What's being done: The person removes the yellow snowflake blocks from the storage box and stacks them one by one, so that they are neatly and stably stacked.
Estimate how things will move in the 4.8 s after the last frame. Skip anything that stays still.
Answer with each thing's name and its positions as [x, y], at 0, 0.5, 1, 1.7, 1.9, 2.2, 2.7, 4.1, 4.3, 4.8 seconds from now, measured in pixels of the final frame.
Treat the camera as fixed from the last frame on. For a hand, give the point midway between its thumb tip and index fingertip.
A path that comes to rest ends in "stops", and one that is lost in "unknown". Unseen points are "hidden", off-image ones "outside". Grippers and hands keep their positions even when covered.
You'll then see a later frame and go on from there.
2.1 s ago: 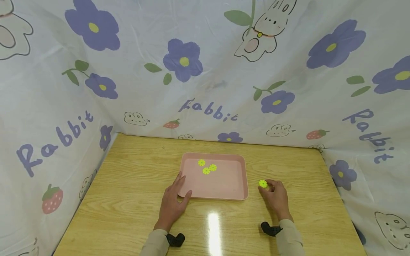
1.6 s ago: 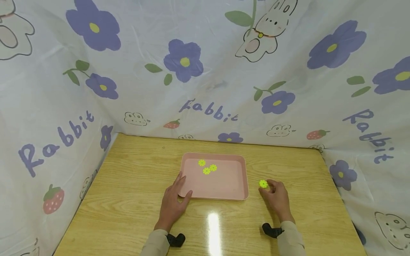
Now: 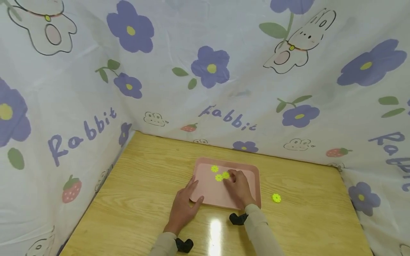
yellow snowflake block: [226, 175] [226, 176] [227, 177] [229, 181] [229, 182] [229, 184] [238, 180] [279, 192] [285, 196] [279, 196]
right hand: [220, 174] [219, 175] [220, 176] [221, 180] [221, 181] [222, 182] [230, 180] [270, 190] [276, 193] [271, 195]

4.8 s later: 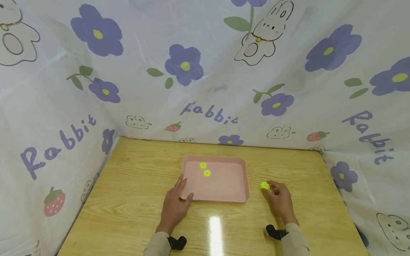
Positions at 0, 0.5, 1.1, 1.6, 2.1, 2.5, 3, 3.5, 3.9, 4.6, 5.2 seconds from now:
right hand: [258, 184] [256, 184] [257, 185] [257, 185] [258, 185] [258, 185] [260, 190] [249, 180] [221, 171] [202, 171] [200, 173]

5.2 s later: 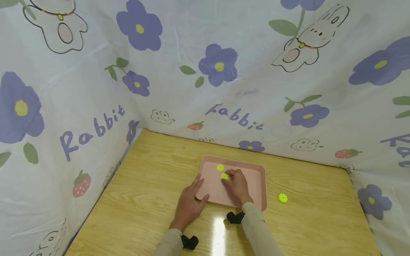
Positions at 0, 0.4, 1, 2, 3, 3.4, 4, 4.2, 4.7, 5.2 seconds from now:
yellow snowflake block: [224, 176] [226, 179] [230, 183] [233, 184] [233, 185] [233, 185] [233, 185] [235, 184] [248, 184] [269, 186]
right hand: [218, 175] [220, 178] [223, 182] [226, 183] [226, 184] [225, 184] [226, 184] [228, 183] [239, 183] [260, 185]

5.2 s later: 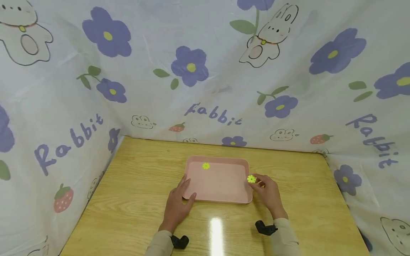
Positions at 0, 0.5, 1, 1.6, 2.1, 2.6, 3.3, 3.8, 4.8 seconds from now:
yellow snowflake block: [251, 178] [274, 182] [268, 186] [267, 186] [267, 186] [267, 186] [267, 190] stops
right hand: [244, 179] [266, 181] [261, 184] [260, 185] [260, 185] [261, 186] [262, 182] [229, 171] [199, 168]

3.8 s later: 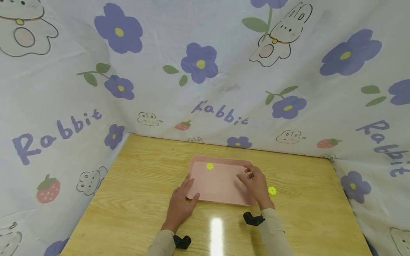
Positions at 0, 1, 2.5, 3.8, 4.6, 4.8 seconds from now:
yellow snowflake block: [209, 166] [210, 164] [213, 171] [216, 178] stops
right hand: [234, 170] [204, 165] [207, 171] [209, 178] stops

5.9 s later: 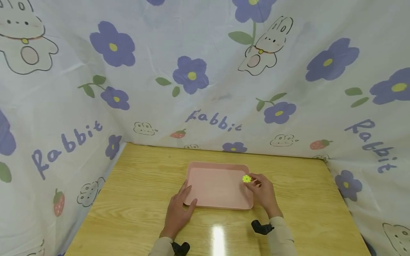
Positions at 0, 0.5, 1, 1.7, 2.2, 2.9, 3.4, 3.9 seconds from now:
yellow snowflake block: [247, 178] [265, 183] [274, 190] [269, 192] stops
right hand: [239, 178] [257, 182] [266, 188] [262, 190] [262, 192] [260, 189] [235, 189] [228, 192]

